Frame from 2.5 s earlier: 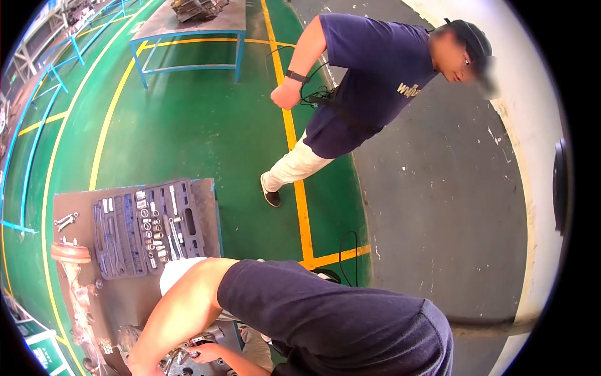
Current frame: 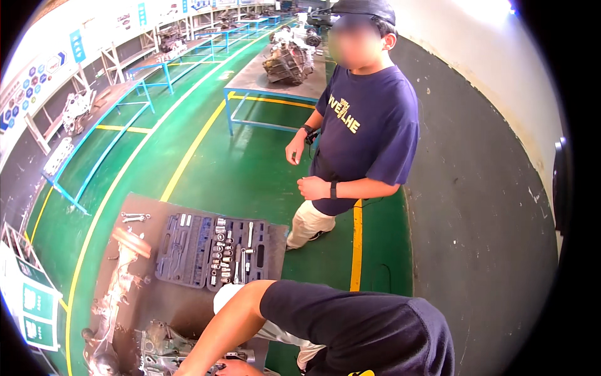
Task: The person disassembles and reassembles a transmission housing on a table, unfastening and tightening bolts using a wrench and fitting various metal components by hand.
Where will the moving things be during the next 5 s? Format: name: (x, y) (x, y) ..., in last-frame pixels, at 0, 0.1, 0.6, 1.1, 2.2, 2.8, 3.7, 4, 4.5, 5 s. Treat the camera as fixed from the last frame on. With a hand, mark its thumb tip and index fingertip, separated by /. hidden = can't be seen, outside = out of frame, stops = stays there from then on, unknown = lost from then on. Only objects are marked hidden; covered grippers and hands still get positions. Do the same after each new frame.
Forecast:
chrome speed handle wrench: hidden hidden outside outside outside (203, 375) outside outside stops
left hand: (220, 360)/(216, 365) (226, 368)/(227, 371) outside unknown

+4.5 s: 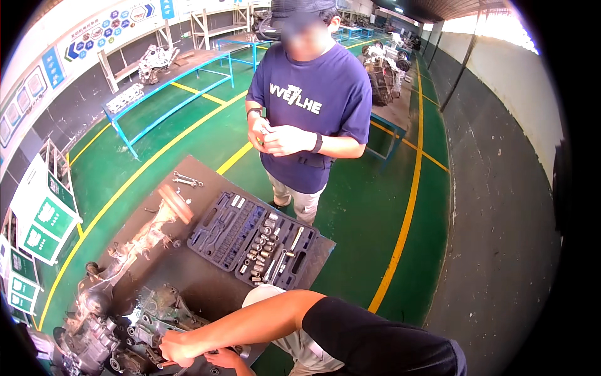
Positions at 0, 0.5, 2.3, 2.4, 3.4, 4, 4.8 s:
chrome speed handle wrench: (169, 364) (171, 366) (164, 358) (163, 355) outside (175, 369) (180, 373)
left hand: (210, 342)/(201, 353) (211, 343)/(205, 354) (213, 340)/(205, 349) (214, 340)/(207, 348) outside (217, 338)/(209, 346) (220, 334)/(210, 344)
right hand: (185, 358)/(183, 356) (187, 361)/(186, 358) (177, 357)/(177, 354) (174, 354)/(176, 352) outside/(189, 369) (157, 362)/(173, 358) (181, 365)/(178, 361)

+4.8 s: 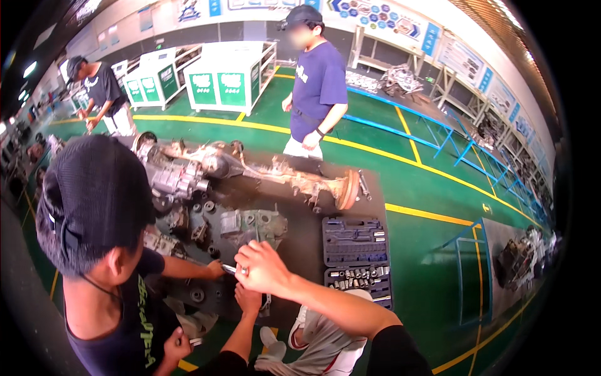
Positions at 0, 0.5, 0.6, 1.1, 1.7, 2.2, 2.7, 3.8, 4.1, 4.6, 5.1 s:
chrome speed handle wrench: (233, 270) (251, 280) (249, 283) (238, 258) (241, 271) (236, 272) (248, 264) (250, 256) (249, 264) (253, 283) (233, 249)
right hand: (243, 268)/(246, 264) (247, 276)/(248, 275) (247, 282)/(246, 280) (246, 246)/(246, 250) (244, 255)/(240, 251) (243, 258)/(243, 257) (247, 240)/(257, 246) (244, 233)/(248, 238) (238, 250)/(242, 248) (234, 262)/(247, 266) (238, 235)/(249, 245)

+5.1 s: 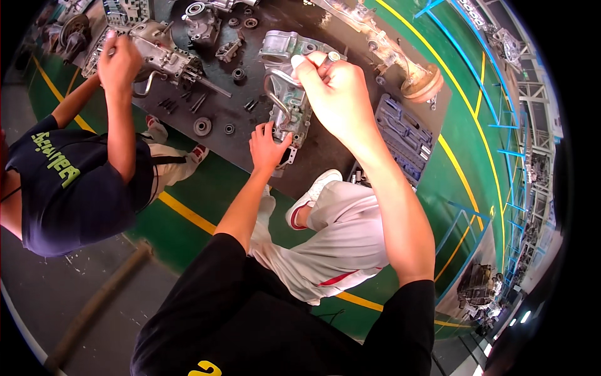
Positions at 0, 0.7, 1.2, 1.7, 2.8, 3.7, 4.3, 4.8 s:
chrome speed handle wrench: (280, 79) (275, 99) (278, 89) (285, 97) (278, 66) (242, 86) (267, 95) (270, 103)
right hand: (297, 60)/(307, 82) (262, 94)/(281, 99) (269, 85)/(287, 89) (270, 102)/(282, 104) (279, 84)/(289, 88) (254, 95)/(266, 99) (273, 79)/(286, 92) (274, 100)/(270, 98)

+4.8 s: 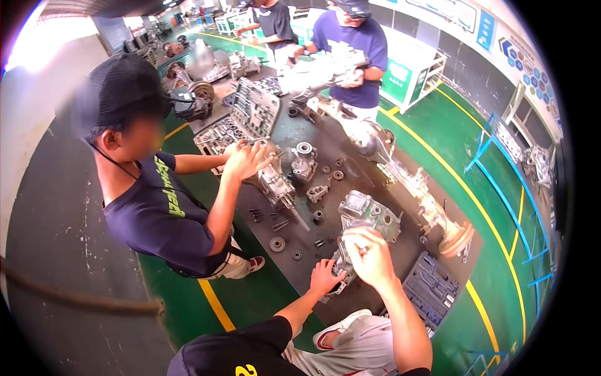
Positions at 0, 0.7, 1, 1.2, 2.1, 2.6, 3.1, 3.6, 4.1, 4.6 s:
chrome speed handle wrench: (347, 243) (365, 230) (367, 242) (393, 229) (385, 225) (382, 259) (372, 245) (415, 232) (392, 252) (394, 236)
right hand: (350, 241)/(348, 240) (359, 228)/(364, 237) (385, 228)/(382, 229) (387, 225)/(385, 226) (376, 226)/(381, 237) (387, 230)/(388, 241) (358, 244)/(359, 252) (404, 216)/(407, 228) (396, 217)/(399, 228) (386, 229)/(388, 234)

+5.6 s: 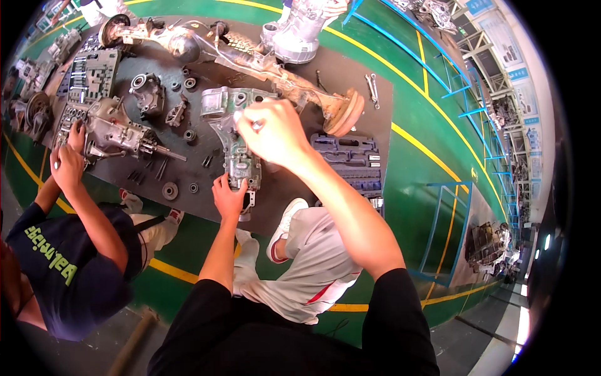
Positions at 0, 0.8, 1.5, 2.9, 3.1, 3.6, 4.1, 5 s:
chrome speed handle wrench: (252, 126) (274, 129) (280, 129) (296, 197) (298, 182) (281, 135) (258, 141) (296, 153)
left hand: (244, 181)/(227, 174) (245, 180)/(227, 173) (246, 180)/(228, 173) (304, 223)/(304, 216) (306, 208)/(309, 199) (284, 131)/(285, 118) (283, 157)/(288, 159) (209, 273)/(210, 274)
right hand: (243, 112)/(256, 120) (263, 100)/(273, 114) (278, 95)/(288, 107) (331, 126)/(328, 120) (332, 142)/(329, 133) (294, 156)/(283, 137) (261, 123)/(276, 140) (320, 72)/(328, 98)

